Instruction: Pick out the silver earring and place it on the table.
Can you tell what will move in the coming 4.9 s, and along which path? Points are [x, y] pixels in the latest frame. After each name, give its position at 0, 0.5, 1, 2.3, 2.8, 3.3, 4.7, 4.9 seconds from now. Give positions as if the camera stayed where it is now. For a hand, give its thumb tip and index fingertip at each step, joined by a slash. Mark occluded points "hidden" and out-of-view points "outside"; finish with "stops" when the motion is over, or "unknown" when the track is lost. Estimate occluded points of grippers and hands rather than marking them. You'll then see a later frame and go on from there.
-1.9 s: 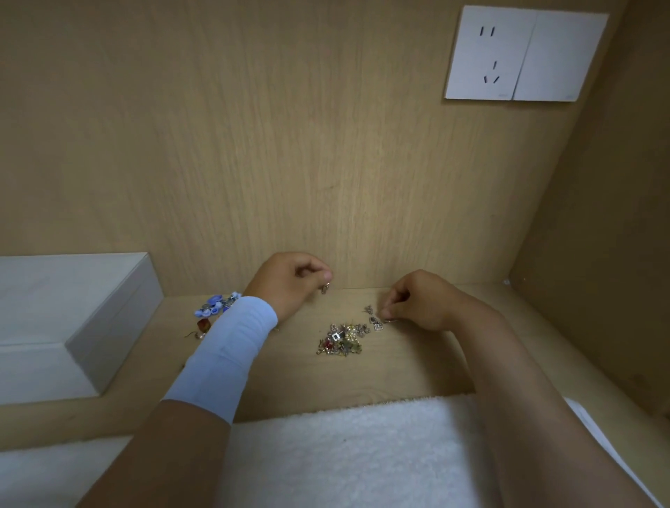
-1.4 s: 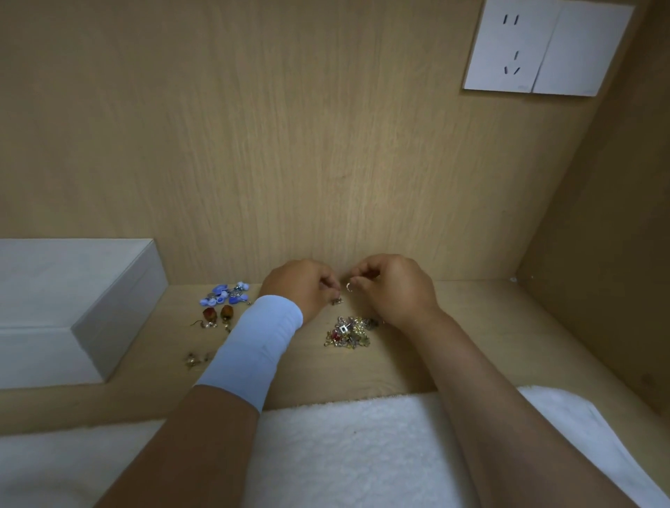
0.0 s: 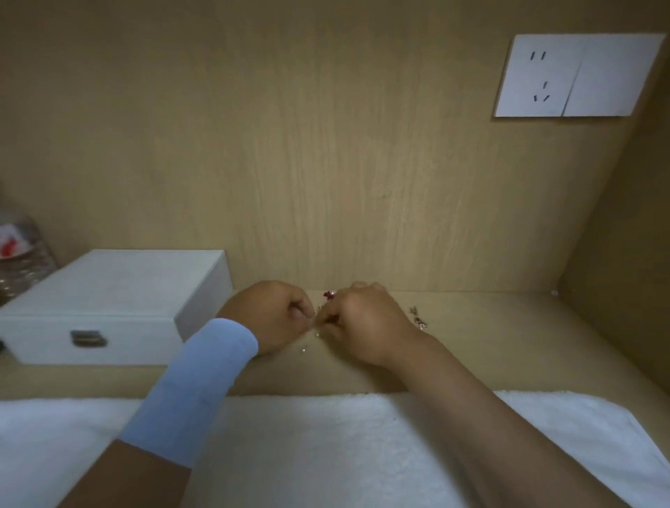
small pearl stud earring: [305, 349] [313, 343] [321, 337] hidden hidden hidden hidden hidden
gold cluster earring: hidden hidden hidden hidden [393, 305] [368, 292] [302, 357] [306, 363]
gold cluster earring: hidden hidden hidden hidden hidden [392, 330] [320, 355] [318, 357]
left hand: [303, 321]/[309, 326] [310, 329]/[311, 329] [322, 328]/[319, 325] [390, 321]/[391, 327] [393, 312]/[395, 295] [372, 298]/[376, 290] [305, 363]/[305, 357] [307, 358]/[307, 353]
right hand: [320, 319]/[312, 317] [318, 326]/[312, 326] [325, 334]/[317, 324] [407, 322]/[402, 322] [394, 300]/[396, 302] [396, 332]/[396, 329] [323, 350]/[309, 354] [320, 355]/[308, 352]

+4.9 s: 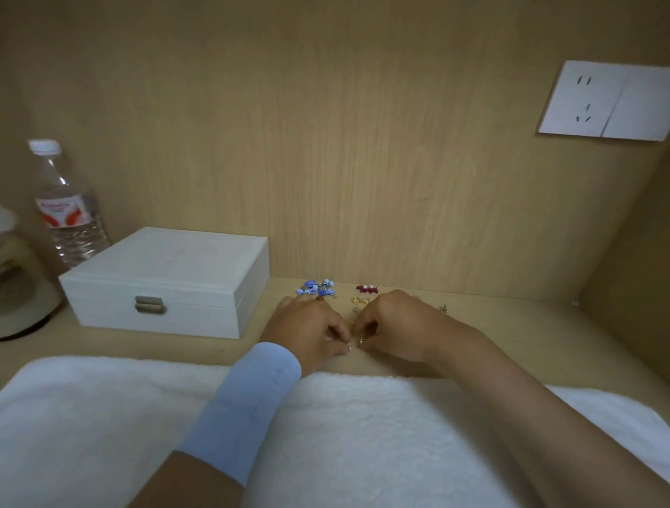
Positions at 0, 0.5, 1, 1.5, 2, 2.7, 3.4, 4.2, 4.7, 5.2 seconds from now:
green earring: hidden hidden hidden hidden hidden hidden hidden [421, 299] [415, 306] [409, 313]
left hand: [351, 341]/[350, 337] [354, 343]/[354, 332] [418, 316]/[431, 312] [440, 330]/[441, 311] [406, 308]/[412, 308] [417, 315]/[422, 319] [401, 302]/[402, 308] [385, 287]/[385, 291] [395, 307]/[391, 308] [403, 298]/[404, 297]
right hand: [363, 340]/[350, 337] [389, 317]/[382, 315] [441, 332]/[434, 327] [431, 315]/[431, 317] [431, 330]/[425, 326] [438, 326]/[440, 329] [439, 298]/[439, 304] [420, 293]/[421, 297] [401, 313]/[402, 314] [441, 293]/[432, 288]

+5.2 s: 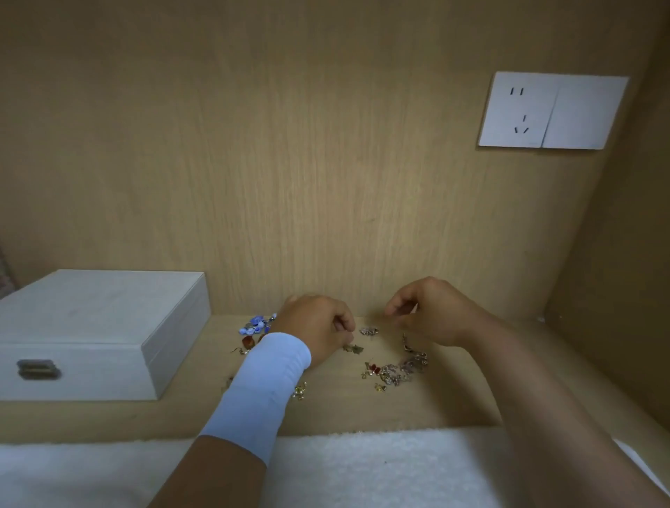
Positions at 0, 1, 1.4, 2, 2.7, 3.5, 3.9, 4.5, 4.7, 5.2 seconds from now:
red and gold earring: [371, 370] [352, 343] hidden hidden [353, 391] [353, 391] [350, 391] [347, 373] [349, 377] [367, 312]
left hand: [354, 330]/[355, 329] [348, 340]/[352, 338] [352, 364]/[360, 362] [371, 377]/[373, 371] [333, 352]/[334, 346] [325, 335]/[330, 326] [304, 305]/[318, 307] [312, 308]/[320, 303] [328, 332]/[336, 328] [371, 326]/[364, 314]
right hand: [396, 321]/[386, 317] [386, 356]/[378, 354] [369, 364]/[374, 362] [384, 346]/[385, 348] [359, 354]/[359, 354] [359, 354]/[354, 355] [348, 393]/[345, 383] [351, 382]/[337, 368] [350, 382]/[342, 375] [366, 312]/[365, 313]

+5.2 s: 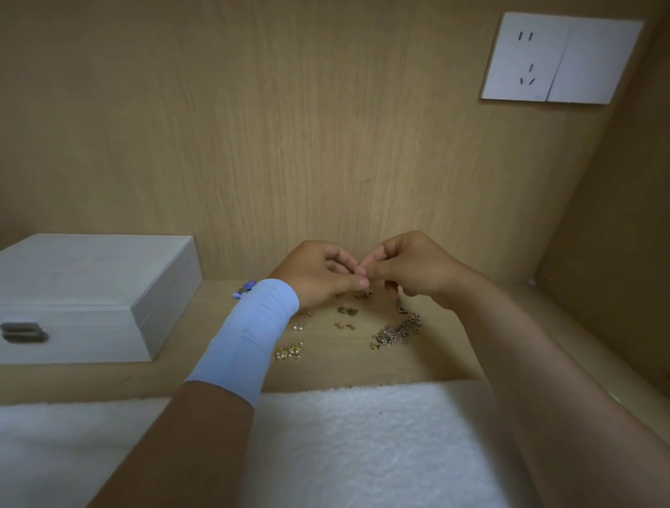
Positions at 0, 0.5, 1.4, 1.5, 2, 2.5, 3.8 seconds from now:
red and gold earring: [362, 274] [357, 307] [341, 286] [338, 283] [355, 294] [371, 304] [372, 302]
red and gold earring: hidden [378, 336] [384, 278] [375, 292] [385, 303] [383, 305] [379, 303]
left hand: [367, 287]/[360, 275] [355, 310]/[361, 302] [337, 287]/[345, 281] [336, 284]/[342, 278] [370, 304]/[382, 303] [345, 274]/[357, 275] [365, 294]/[371, 297]
right hand: [361, 274]/[360, 275] [377, 338]/[373, 329] [385, 288]/[379, 274] [378, 296]/[381, 287] [390, 306]/[374, 289] [386, 306]/[383, 302] [381, 305]/[377, 301]

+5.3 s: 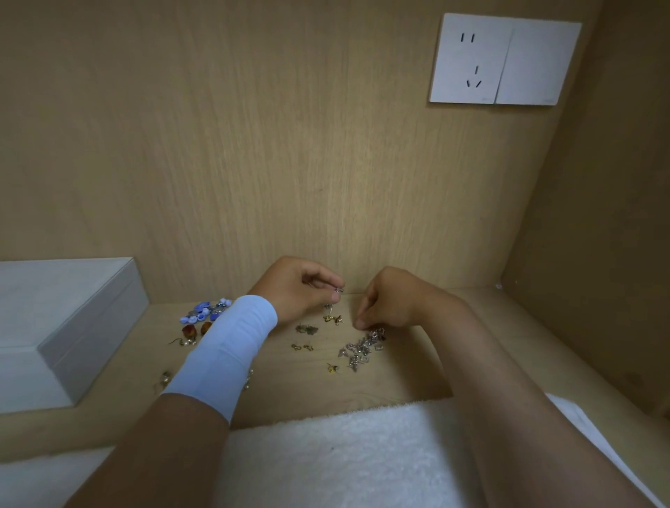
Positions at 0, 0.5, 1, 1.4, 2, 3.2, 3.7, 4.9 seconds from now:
silver heart earring: [339, 290] [336, 294] [335, 299] [331, 301] hidden [279, 378] [277, 380] [279, 388]
silver heart dangle earring: hidden hidden [359, 329] [343, 309] [303, 338] [294, 361] stops
left hand: [339, 299]/[343, 286] [338, 300]/[337, 293] [338, 305]/[335, 299] [331, 308]/[329, 304] [291, 377]/[291, 365] [270, 359]/[281, 356] [278, 359]/[285, 357] [296, 335]/[302, 331]
right hand: [355, 328]/[358, 323] [351, 322]/[359, 324] [355, 332]/[357, 325] [349, 299]/[342, 292] [299, 322]/[289, 316] [300, 355]/[295, 351] [306, 342]/[296, 344] [358, 333]/[348, 327]

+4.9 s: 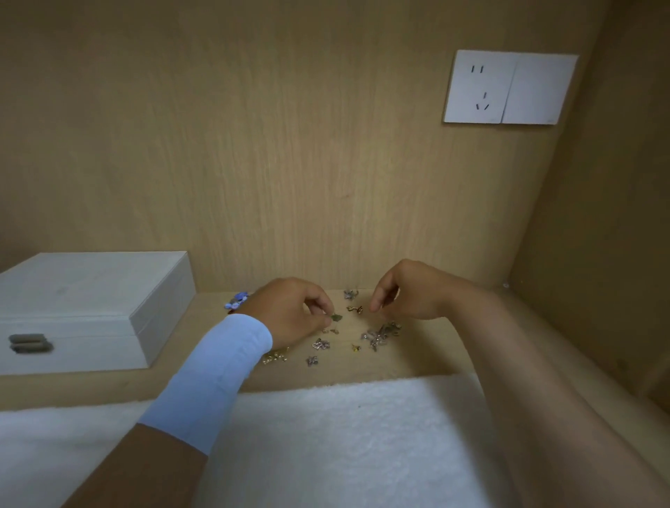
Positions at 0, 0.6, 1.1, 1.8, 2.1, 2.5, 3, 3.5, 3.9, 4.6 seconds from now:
small silver stud earring: hidden [364, 322] [337, 295] [336, 307] [316, 332] [310, 332] [312, 336] [319, 358] stops
small silver stud earring: hidden [374, 349] [374, 349] [357, 346] [339, 361] stops
left hand: [327, 318]/[332, 315] [361, 321]/[369, 306] [340, 303]/[343, 292] [332, 315]/[342, 303] [311, 340]/[316, 325] [305, 343]/[300, 323] [306, 347]/[306, 321] [320, 356]/[316, 351] [319, 350]/[309, 346] [354, 322]/[364, 322]
right hand: [379, 319]/[371, 313] [370, 319]/[368, 318] [366, 340]/[358, 330] [350, 344]/[344, 338] [343, 362]/[329, 350] [315, 343]/[305, 329] [313, 341]/[307, 334] [326, 361]/[318, 357] [348, 314]/[341, 311] [370, 354]/[369, 343]

